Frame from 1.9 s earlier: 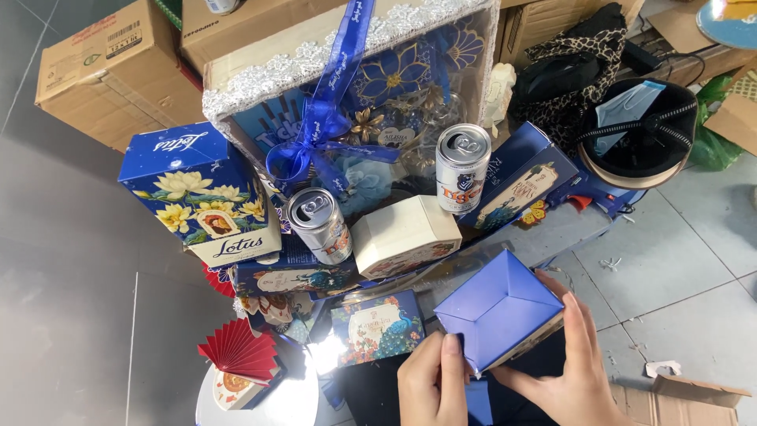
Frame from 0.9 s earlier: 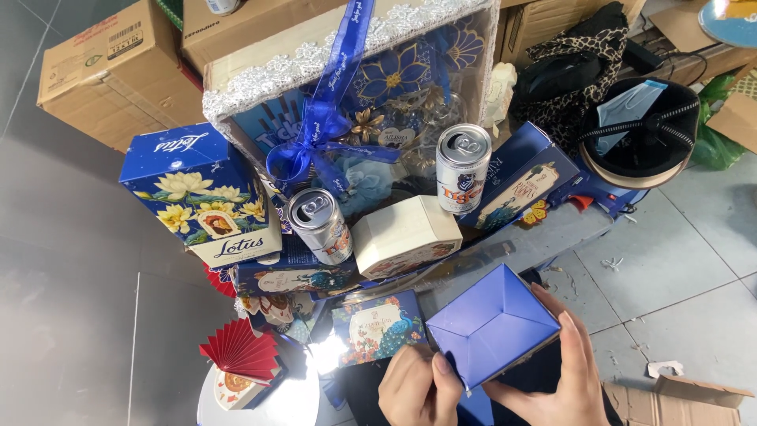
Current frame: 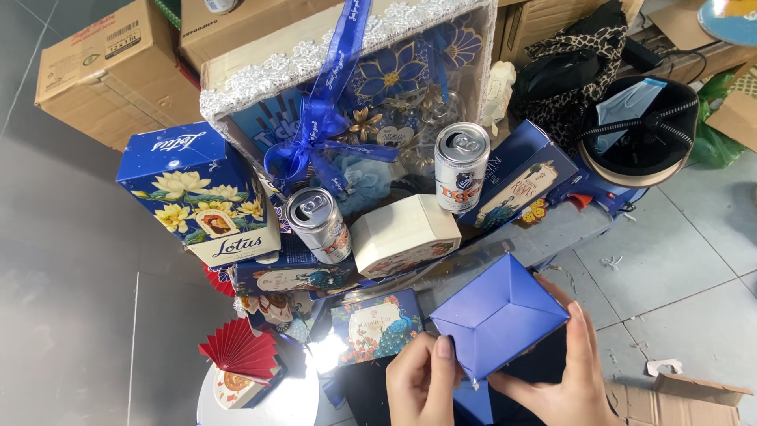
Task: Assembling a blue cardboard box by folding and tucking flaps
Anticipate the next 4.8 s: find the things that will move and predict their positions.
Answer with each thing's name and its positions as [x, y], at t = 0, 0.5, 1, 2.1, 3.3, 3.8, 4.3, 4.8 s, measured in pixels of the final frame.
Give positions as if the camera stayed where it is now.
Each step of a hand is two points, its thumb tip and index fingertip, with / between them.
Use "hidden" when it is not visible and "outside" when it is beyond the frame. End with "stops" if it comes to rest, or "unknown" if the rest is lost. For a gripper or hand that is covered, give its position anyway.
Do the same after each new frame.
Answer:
blue and cream Lotus cardboard box: [499, 317] [490, 321] [511, 305] [503, 315] [504, 311] [512, 307] [506, 305] [498, 312]
left hand: [445, 338]/[452, 379] [426, 352]/[445, 373] [439, 335]/[480, 376] [454, 339]/[470, 403] [435, 344]/[454, 348] [468, 352]/[440, 352] [484, 358]/[439, 351] [470, 354]/[422, 371]
right hand: [481, 371]/[572, 306] [469, 372]/[566, 310] [497, 372]/[586, 295] [487, 369]/[577, 304] [498, 382]/[577, 289] [500, 380]/[585, 287] [492, 374]/[576, 274] [488, 379]/[565, 276]

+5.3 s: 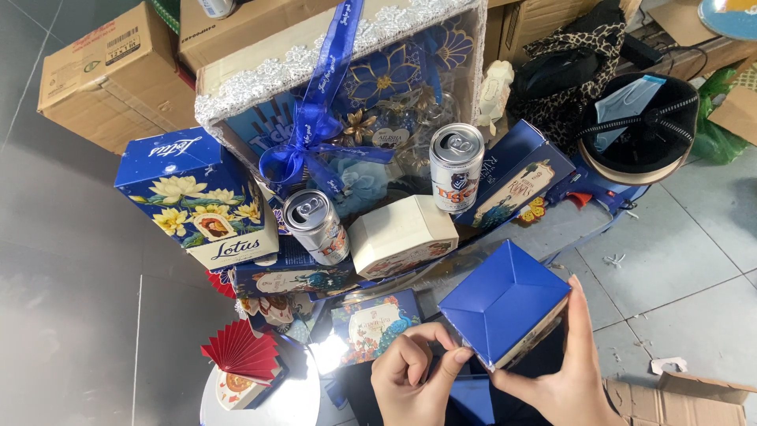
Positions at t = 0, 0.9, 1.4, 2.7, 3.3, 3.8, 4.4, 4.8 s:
blue and cream Lotus cardboard box: [506, 305] [514, 300] [511, 300] [504, 306] [497, 313] [490, 322] [502, 311] [502, 305]
left hand: [467, 349]/[417, 381] [468, 341]/[436, 359] [468, 342]/[443, 338] [439, 333]/[434, 337] [442, 334]/[426, 349] [442, 338]/[420, 361] [469, 361]/[432, 366] [482, 357]/[467, 332]
right hand: [491, 373]/[579, 285] [493, 367]/[586, 276] [493, 369]/[583, 277] [490, 372]/[573, 284] [485, 375]/[552, 283] [485, 373]/[525, 270] [495, 376]/[555, 267] [491, 367]/[559, 264]

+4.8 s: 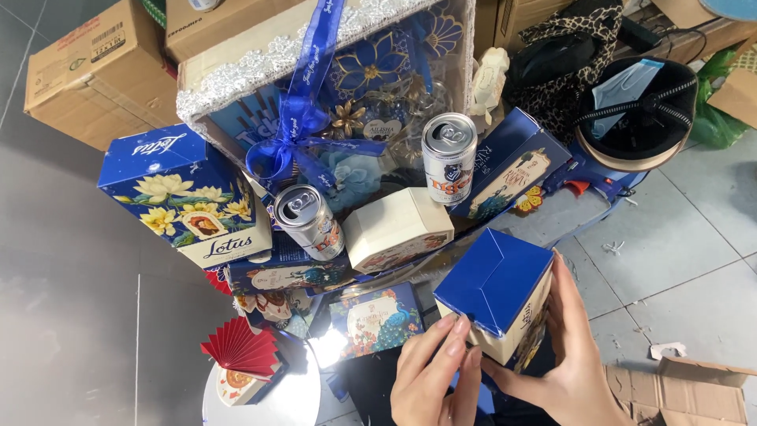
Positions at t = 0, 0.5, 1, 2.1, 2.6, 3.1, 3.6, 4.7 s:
blue and cream Lotus cardboard box: [498, 298] [493, 297] [482, 305] [475, 336] [490, 375] [498, 383] [523, 388] [508, 378]
left hand: [478, 351]/[462, 327] [471, 346]/[451, 331] [449, 338]/[426, 345] [435, 333]/[441, 321] [467, 359]/[421, 353] [469, 371]/[435, 374] [495, 372]/[448, 381] [452, 338]/[440, 354]
right hand: [488, 361]/[556, 255] [483, 359]/[549, 253] [475, 366]/[532, 257] [475, 375]/[491, 262] [496, 394]/[468, 302] [525, 403]/[465, 320] [581, 403]/[463, 324] [530, 384]/[483, 303]

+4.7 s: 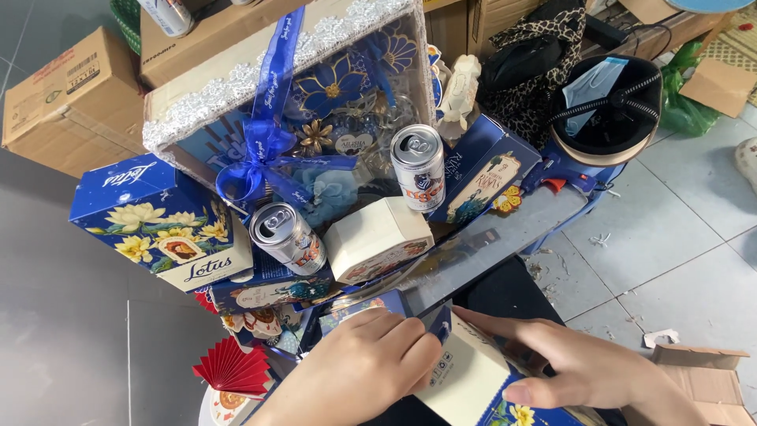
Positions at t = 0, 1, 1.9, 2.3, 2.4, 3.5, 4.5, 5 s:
blue and cream Lotus cardboard box: [479, 379] [478, 382] [458, 345] [395, 325] [389, 325] [373, 347] [381, 352] [374, 355]
left hand: [422, 344]/[411, 361] [427, 357]/[425, 360] [424, 397]/[365, 284] [437, 360]/[348, 309] [433, 353]/[330, 321] [362, 340]/[331, 364] [375, 341]/[334, 370] [368, 346]/[320, 375]
right hand: [498, 383]/[457, 306] [509, 397]/[448, 311] [503, 371]/[456, 279] [460, 340]/[470, 289] [459, 337]/[472, 297] [439, 346]/[462, 303] [447, 350]/[475, 303] [448, 364]/[466, 314]

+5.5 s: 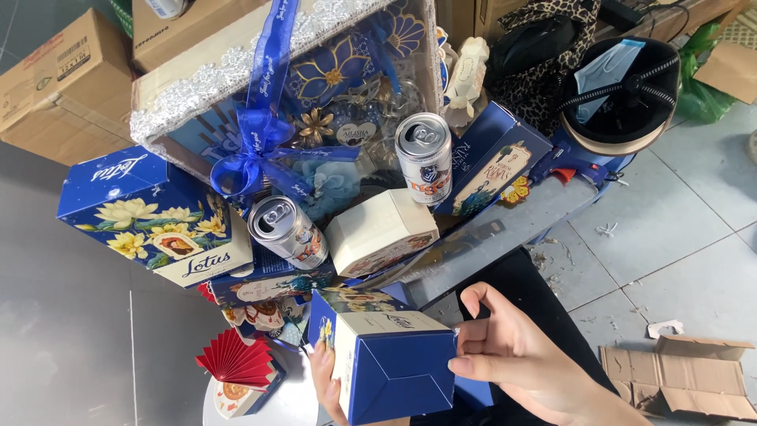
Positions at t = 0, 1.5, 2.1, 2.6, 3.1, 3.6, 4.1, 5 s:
blue and cream Lotus cardboard box: [383, 355] [391, 355] [407, 356] [409, 351] [379, 339] [370, 340] [410, 345] [452, 361]
right hand: [455, 365]/[475, 318] [459, 361]/[458, 395] [474, 368]/[476, 402] [479, 365]/[483, 400] [526, 370]/[518, 388] [510, 298]/[503, 323] [482, 348]/[473, 343] [504, 360]/[506, 381]

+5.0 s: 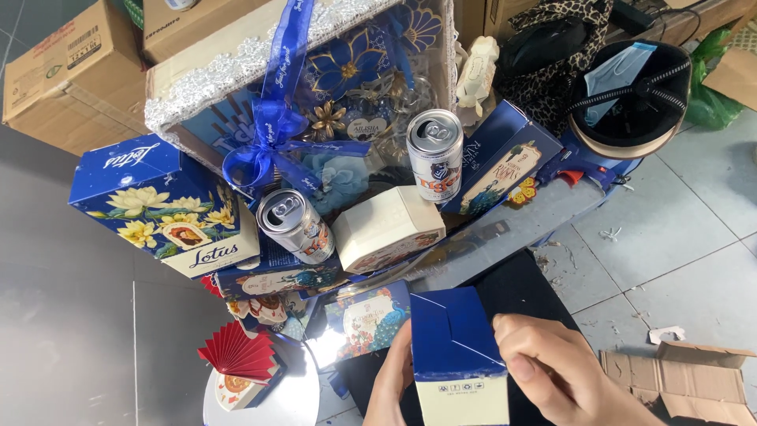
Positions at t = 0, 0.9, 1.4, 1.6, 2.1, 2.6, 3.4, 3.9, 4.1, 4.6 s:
blue and cream Lotus cardboard box: [459, 357] [432, 354] [422, 359] [425, 362] [416, 360] [416, 362] [411, 356] [409, 351] [408, 346] [400, 343]
left hand: [444, 393]/[424, 310] [469, 396]/[378, 303] [424, 415]/[365, 317] [422, 425]/[373, 320] [403, 395]/[364, 316] [414, 413]/[374, 315] [431, 420]/[360, 316] [419, 399]/[363, 314] [419, 400]/[365, 313] [424, 385]/[342, 310]
right hand: [513, 357]/[514, 378] [498, 382]/[504, 340] [497, 382]/[489, 361] [494, 377]/[489, 366] [493, 392]/[489, 376] [503, 389]/[482, 387] [503, 374]/[482, 380] [485, 356]/[487, 361] [480, 355]/[486, 358] [479, 359]/[483, 354]

